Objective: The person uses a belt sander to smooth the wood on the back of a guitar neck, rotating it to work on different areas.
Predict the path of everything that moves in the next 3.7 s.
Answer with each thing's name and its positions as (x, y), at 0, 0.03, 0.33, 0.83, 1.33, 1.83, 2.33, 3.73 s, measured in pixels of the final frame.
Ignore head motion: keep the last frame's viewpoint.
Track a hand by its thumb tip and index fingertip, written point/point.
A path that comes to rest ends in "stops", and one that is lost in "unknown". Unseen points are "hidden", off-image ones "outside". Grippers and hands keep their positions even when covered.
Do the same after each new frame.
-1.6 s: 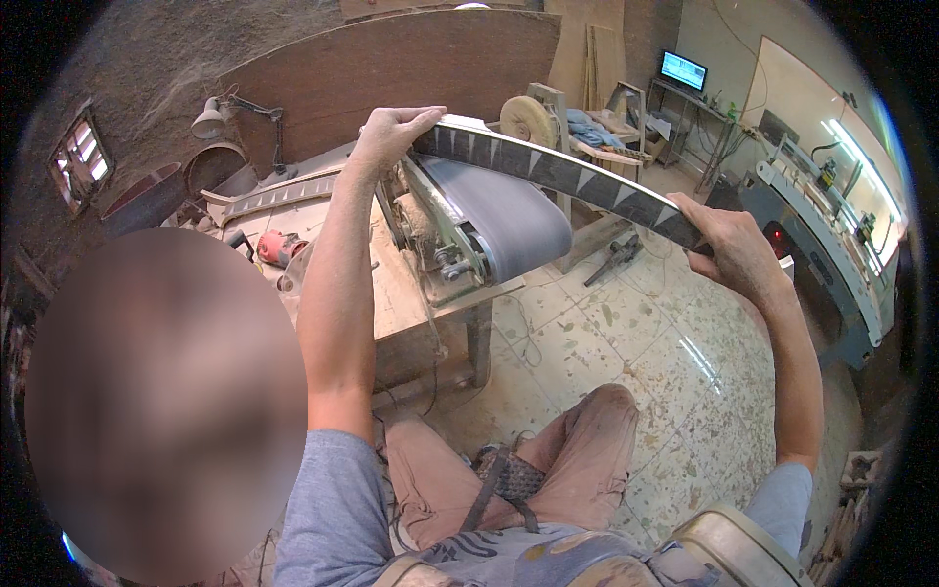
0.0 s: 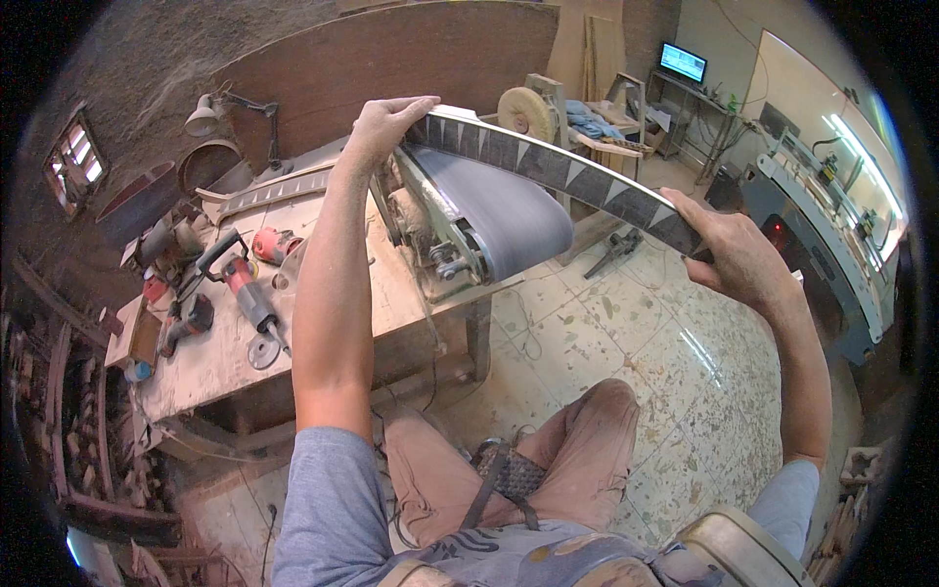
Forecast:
guitar neck with dark fretboard and triangular inlays: (558, 169) (558, 169) (565, 170) (563, 170) (553, 169) (558, 169) (564, 170) (578, 177)
right hand: (696, 265)/(670, 190) (695, 265)/(669, 190) (702, 266)/(677, 193) (700, 267)/(674, 191) (685, 257)/(661, 184) (693, 258)/(668, 189) (700, 260)/(678, 193) (701, 277)/(688, 206)

